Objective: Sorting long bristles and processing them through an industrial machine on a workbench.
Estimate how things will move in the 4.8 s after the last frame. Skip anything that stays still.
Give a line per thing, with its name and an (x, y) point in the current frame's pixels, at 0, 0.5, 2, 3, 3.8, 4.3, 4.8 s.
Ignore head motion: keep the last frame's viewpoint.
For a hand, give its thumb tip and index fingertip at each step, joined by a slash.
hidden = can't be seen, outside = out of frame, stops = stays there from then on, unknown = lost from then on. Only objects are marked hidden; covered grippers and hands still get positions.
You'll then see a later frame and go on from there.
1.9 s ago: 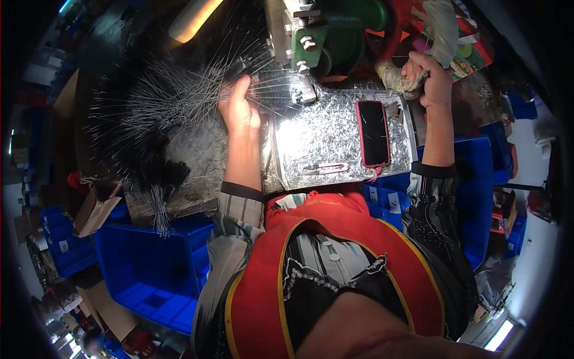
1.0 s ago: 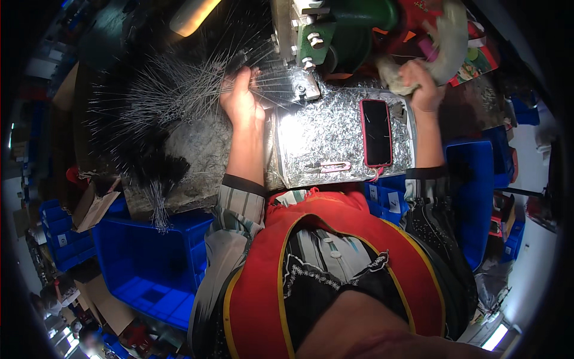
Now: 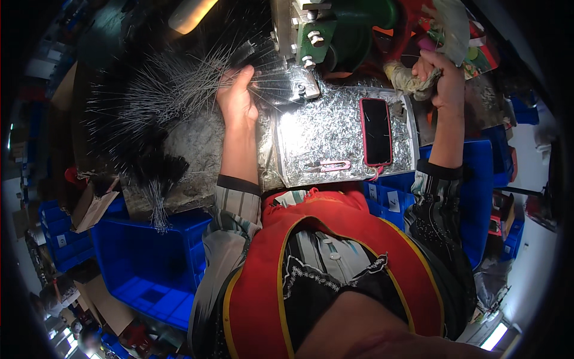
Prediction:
cloth-wrapped machine handwheel: (451, 47) (448, 56) (450, 53) (448, 61) (453, 47) (448, 50) (448, 60)
handful of black wire-stem brushes: (249, 74) (247, 71) (240, 68) stops
right hand: (425, 51)/(430, 68) (416, 59)/(419, 77) (419, 58)/(419, 68) (412, 63)/(411, 72) (425, 52)/(429, 67) (419, 56)/(422, 73) (411, 65)/(410, 74)

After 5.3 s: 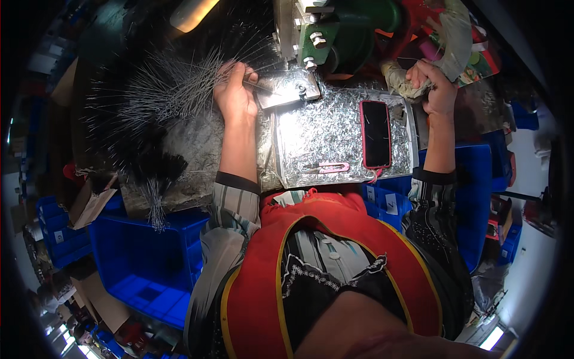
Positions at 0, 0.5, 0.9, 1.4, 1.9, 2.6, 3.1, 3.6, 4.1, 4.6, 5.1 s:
cloth-wrapped machine handwheel: (453, 56) (450, 65) (455, 55) (453, 51) (448, 65) (455, 47) (455, 50) (456, 51) (450, 69) (453, 73) (459, 88)
handful of black wire-stem brushes: (238, 67) (237, 67) (236, 67) (237, 68) (233, 67) (234, 67) (235, 70) (235, 70) (230, 72) (204, 82) (195, 79)
left hand: (242, 65)/(236, 62) (241, 63)/(236, 61) (236, 66)/(232, 63) (237, 64)/(234, 64) (240, 63)/(238, 61) (248, 60)/(247, 62) (252, 61)/(252, 66) (253, 61)/(254, 64) (250, 64)/(252, 65) (239, 99)/(217, 75) (214, 94)/(205, 81)
right hand: (422, 63)/(421, 73) (412, 67)/(411, 77) (421, 58)/(424, 73) (425, 55)/(430, 73) (407, 65)/(405, 74) (423, 54)/(429, 71) (422, 56)/(428, 77) (425, 57)/(431, 77) (409, 66)/(409, 66) (404, 63)/(408, 64) (401, 61)/(404, 61)

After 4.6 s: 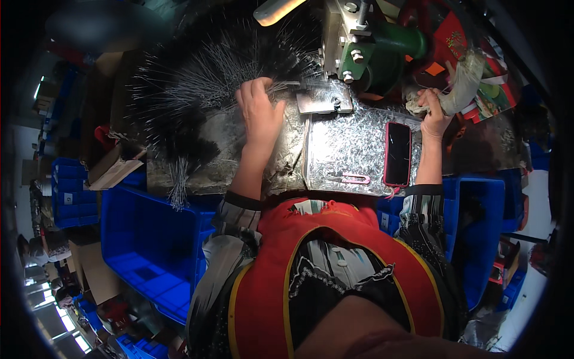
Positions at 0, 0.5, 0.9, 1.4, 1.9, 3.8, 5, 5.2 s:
handful of black wire-stem brushes: (251, 81) (242, 77) (211, 97) (287, 136) (155, 153) (164, 156) (396, 143) (487, 206)
small bundle of black wire-stem brushes: (183, 163) (183, 163) (183, 163) (183, 163) (183, 163) (182, 181) hidden hidden
left hand: (279, 102)/(264, 77) (256, 95)/(250, 81) (230, 114)/(225, 109) (283, 145)/(273, 129) (205, 149)/(198, 139) (193, 186)/(190, 168) (363, 204)/(367, 168) (352, 198)/(365, 169)
right hand: (428, 90)/(432, 91) (426, 88)/(429, 88) (406, 131)/(409, 125) (279, 178)/(289, 159) (299, 173)/(294, 154) (274, 187)/(278, 185) (354, 169)/(367, 153) (463, 192)/(474, 180)

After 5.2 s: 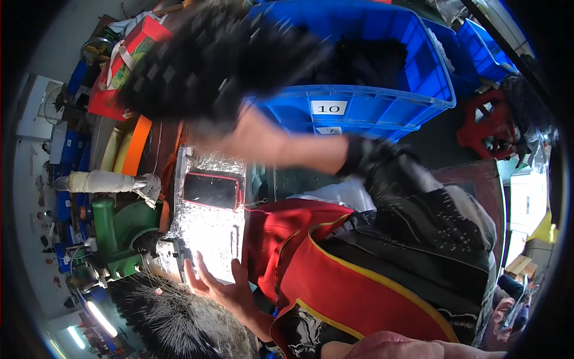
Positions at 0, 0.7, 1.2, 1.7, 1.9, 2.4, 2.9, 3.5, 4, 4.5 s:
large fanned pile of black wire-stem brushes: (166, 319) (166, 319) (166, 319) (166, 319) (166, 319) (166, 319) (166, 319) (146, 317) (141, 318) (141, 317)
left hand: (231, 262)/(195, 259) (232, 268)/(218, 263) (219, 296)/(213, 291) (178, 299)/(172, 298) (164, 280)/(155, 278) (163, 282)/(163, 284) (173, 311)/(171, 311) (150, 281)/(146, 294) (138, 287)/(142, 288) (144, 293)/(144, 294)
right hand: (195, 143)/(184, 121) (296, 116)/(292, 116) (334, 62)/(334, 59) (358, 25)/(365, 27) (279, 80)/(284, 80) (174, 278)/(173, 272) (158, 281)/(160, 267) (154, 280)/(157, 271) (156, 286)/(152, 287) (144, 278)/(147, 276)

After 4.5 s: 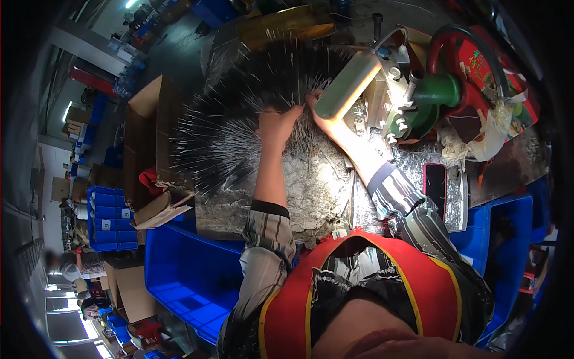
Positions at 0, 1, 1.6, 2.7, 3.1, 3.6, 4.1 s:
large fanned pile of black wire-stem brushes: (258, 105) (259, 108) (254, 105) (252, 129) (260, 123) (259, 130) (239, 141)
left hand: (296, 107)/(288, 103) (285, 111)/(279, 105) (266, 111)/(267, 105) (283, 160)/(287, 149) (279, 152)/(288, 146) (288, 170)/(286, 152) (292, 170)/(282, 148)
right hand: (307, 99)/(305, 100) (291, 110)/(290, 103) (297, 106)/(295, 94) (301, 148)/(302, 148) (291, 166)/(292, 159) (310, 158)/(305, 147) (302, 168)/(296, 153)

